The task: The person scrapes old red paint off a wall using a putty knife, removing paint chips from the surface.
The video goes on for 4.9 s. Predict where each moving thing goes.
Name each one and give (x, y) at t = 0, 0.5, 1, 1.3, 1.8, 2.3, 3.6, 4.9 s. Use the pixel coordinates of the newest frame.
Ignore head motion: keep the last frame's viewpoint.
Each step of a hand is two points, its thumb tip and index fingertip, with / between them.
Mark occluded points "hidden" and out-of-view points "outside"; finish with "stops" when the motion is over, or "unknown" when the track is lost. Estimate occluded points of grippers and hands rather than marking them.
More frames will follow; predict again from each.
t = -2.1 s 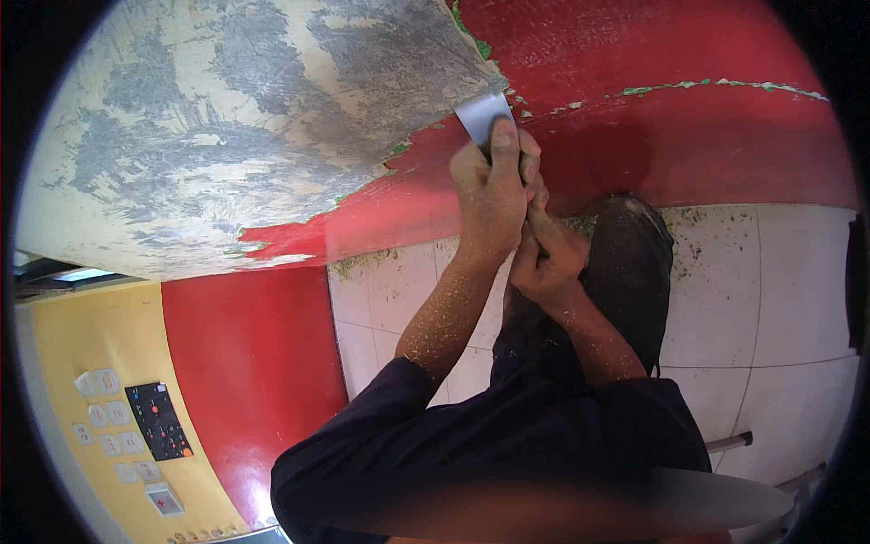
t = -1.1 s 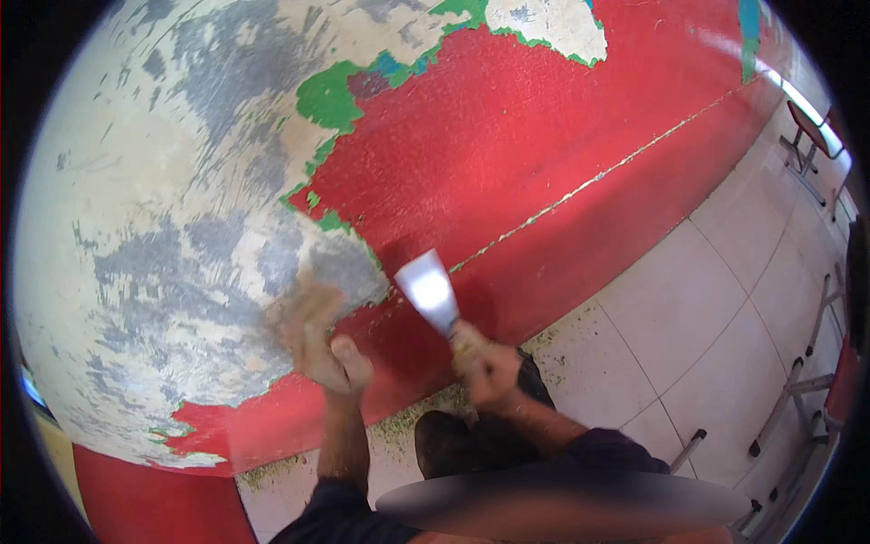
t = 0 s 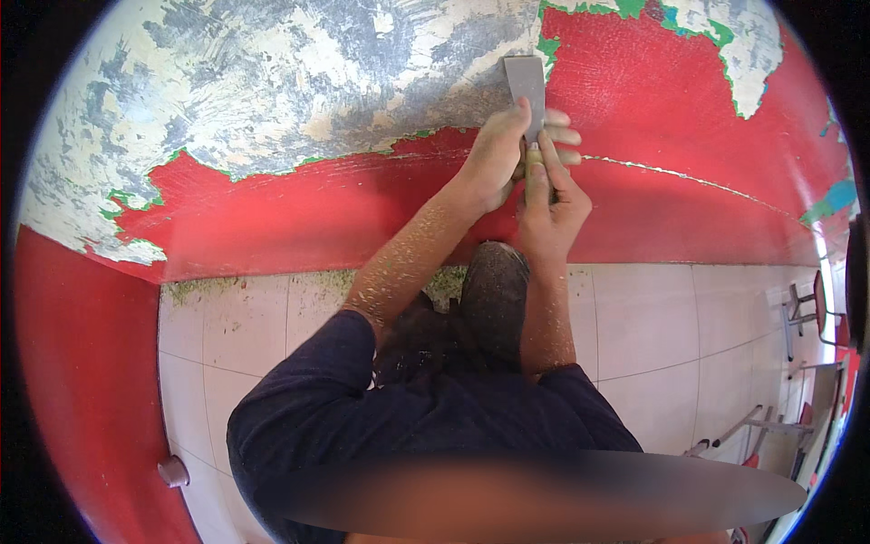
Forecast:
metal putty knife with yellowish handle: (531, 133) (538, 123) (535, 114) (546, 85) (532, 116) (532, 119) (532, 109) (513, 91)
left hand: (530, 105)/(565, 130) (535, 87)/(562, 106) (542, 85)/(563, 112) (549, 60)/(573, 91) (537, 87)/(557, 113) (549, 74)/(567, 105) (536, 72)/(556, 100) (526, 54)/(538, 80)
right hand: (539, 170)/(544, 144) (533, 169)/(536, 145) (530, 160)/(534, 140) (541, 144)/(542, 121) (535, 164)/(536, 140) (539, 165)/(539, 140) (533, 159)/(535, 133) (512, 149)/(515, 118)

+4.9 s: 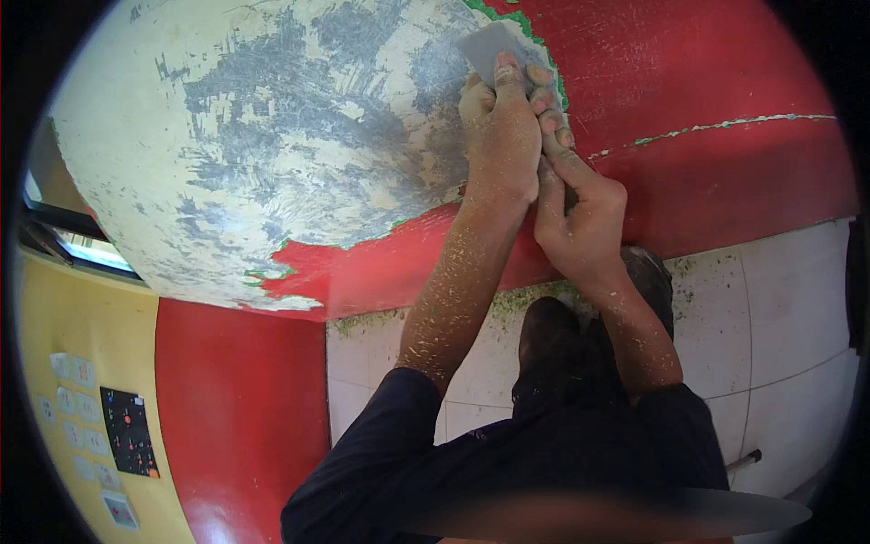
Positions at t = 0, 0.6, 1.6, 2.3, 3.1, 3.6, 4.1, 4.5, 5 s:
metal putty knife with yellowish handle: (521, 109) (517, 89) (554, 199) (561, 155) (682, 162) (737, 229) (574, 204) (565, 173) (561, 167)
left hand: (507, 59)/(541, 79) (497, 36)/(535, 64) (555, 154)/(574, 186) (561, 132)/(581, 167) (547, 111)/(523, 72) (555, 184)/(558, 161) (564, 162)/(603, 167) (564, 138)/(593, 150) (570, 132)/(587, 157)
right hand: (552, 176)/(542, 137) (542, 153)/(528, 122) (569, 239)/(566, 213) (569, 224)/(566, 192) (675, 192)/(685, 148) (723, 257)/(732, 225) (569, 250)/(585, 205) (567, 229)/(571, 202) (563, 237)/(567, 213)

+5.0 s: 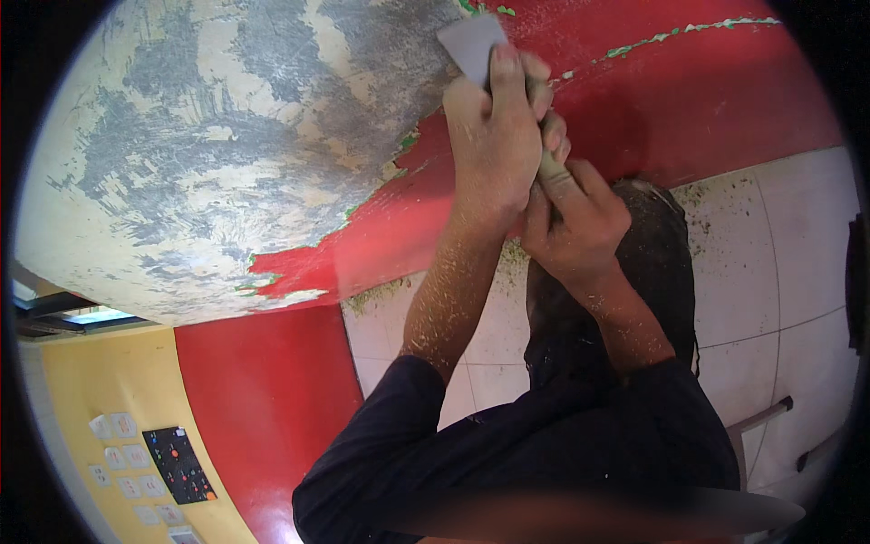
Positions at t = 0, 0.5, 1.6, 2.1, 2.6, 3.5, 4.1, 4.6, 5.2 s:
metal putty knife with yellowish handle: (510, 103) (508, 130) (506, 91) (504, 97) (515, 130) (519, 128) (513, 120) (474, 9) (521, 46)
left hand: (508, 53)/(544, 82) (504, 62)/(532, 93) (491, 36)/(533, 73) (498, 43)/(539, 80) (508, 49)/(543, 86) (502, 46)/(542, 88) (507, 46)/(540, 91) outside/(513, 9) outside/(541, 37)
right hand: (535, 194)/(532, 163) (530, 194)/(529, 170) (540, 189)/(532, 149) (543, 180)/(545, 136) (552, 178)/(556, 142) (547, 174)/(551, 132) (546, 169)/(550, 128) (535, 117)/(529, 60) (551, 134)/(554, 89)

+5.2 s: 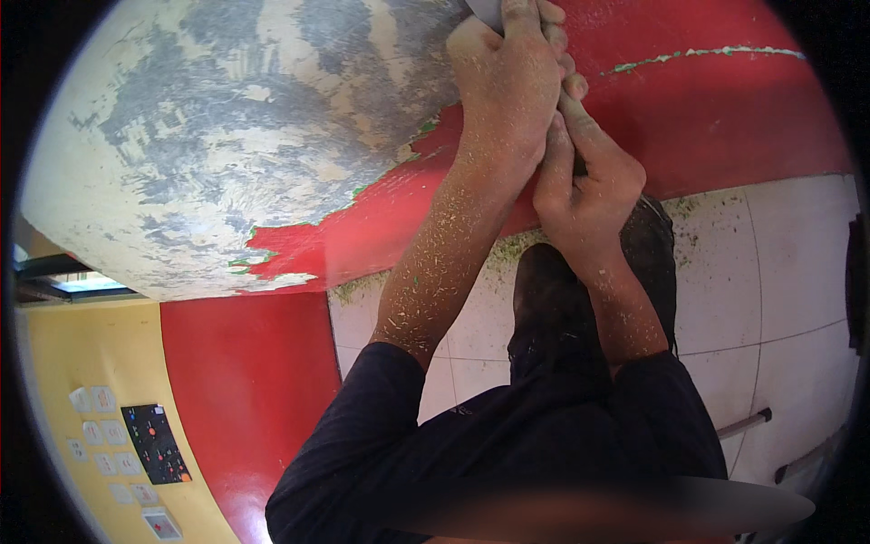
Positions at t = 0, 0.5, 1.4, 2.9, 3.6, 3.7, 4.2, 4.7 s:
metal putty knife with yellowish handle: (533, 57) (517, 76) (508, 57) (515, 57) (513, 102) (514, 79) (535, 68) (561, 42)
left hand: (521, 6)/(551, 51) (527, 30)/(552, 61) (513, 13)/(542, 42) outside/(528, 29) (492, 21)/(533, 70) (490, 28)/(531, 68) outside/(550, 34) (544, 6)/(580, 43)
right hand: (551, 134)/(557, 96) (556, 143)/(556, 106) (553, 130)/(551, 93) (552, 138)/(547, 94) (551, 150)/(549, 112) (552, 148)/(548, 110) (568, 131)/(562, 87) (590, 131)/(589, 97)

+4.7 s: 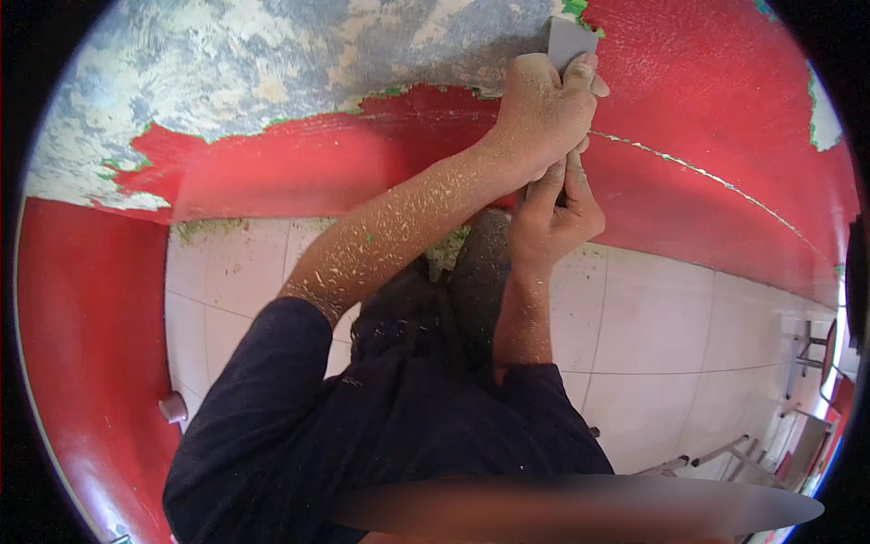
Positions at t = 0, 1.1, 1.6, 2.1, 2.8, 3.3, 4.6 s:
metal putty knife with yellowish handle: (568, 95) (675, 237) (629, 249) (566, 233) (659, 262) (662, 204) (570, 77)
left hand: (581, 68)/(582, 105) (603, 79)/(636, 46) (587, 45)/(591, 45) (559, 67)/(587, 20) (583, 75)/(621, 32) outside (576, 33)/(597, 77)
right hand: (543, 166)/(554, 141) (668, 263)/(671, 238) (619, 280)/(633, 251) (566, 261)/(576, 236) (653, 280)/(656, 258) (659, 230)/(665, 201) (545, 160)/(551, 133)

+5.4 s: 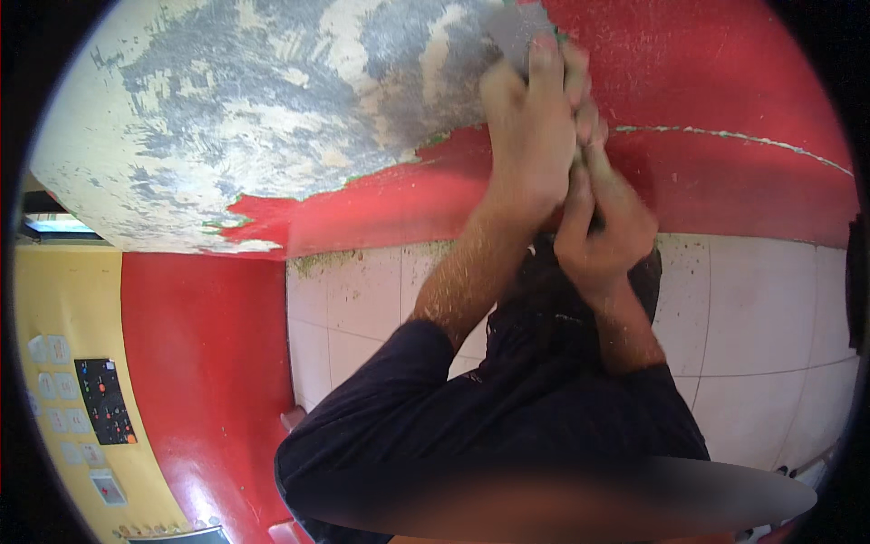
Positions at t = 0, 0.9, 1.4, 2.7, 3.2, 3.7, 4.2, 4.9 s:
metal putty knife with yellowish handle: (552, 95) (537, 75) (551, 121) (557, 87) (523, 78) (525, 101) (555, 71) (573, 108)
left hand: (542, 50)/(577, 84) (526, 25)/(566, 70) (544, 56)/(578, 90) (542, 21)/(586, 59) (516, 19)/(549, 51) (501, 15)/(537, 63) (540, 8)/(577, 48) (574, 43)/(600, 86)
right hand: (580, 175)/(588, 137) (569, 162)/(578, 115) (577, 187)/(586, 143) (582, 171)/(594, 130) (570, 169)/(568, 126) (550, 155)/(555, 112) (581, 158)/(590, 114) (598, 179)/(607, 140)

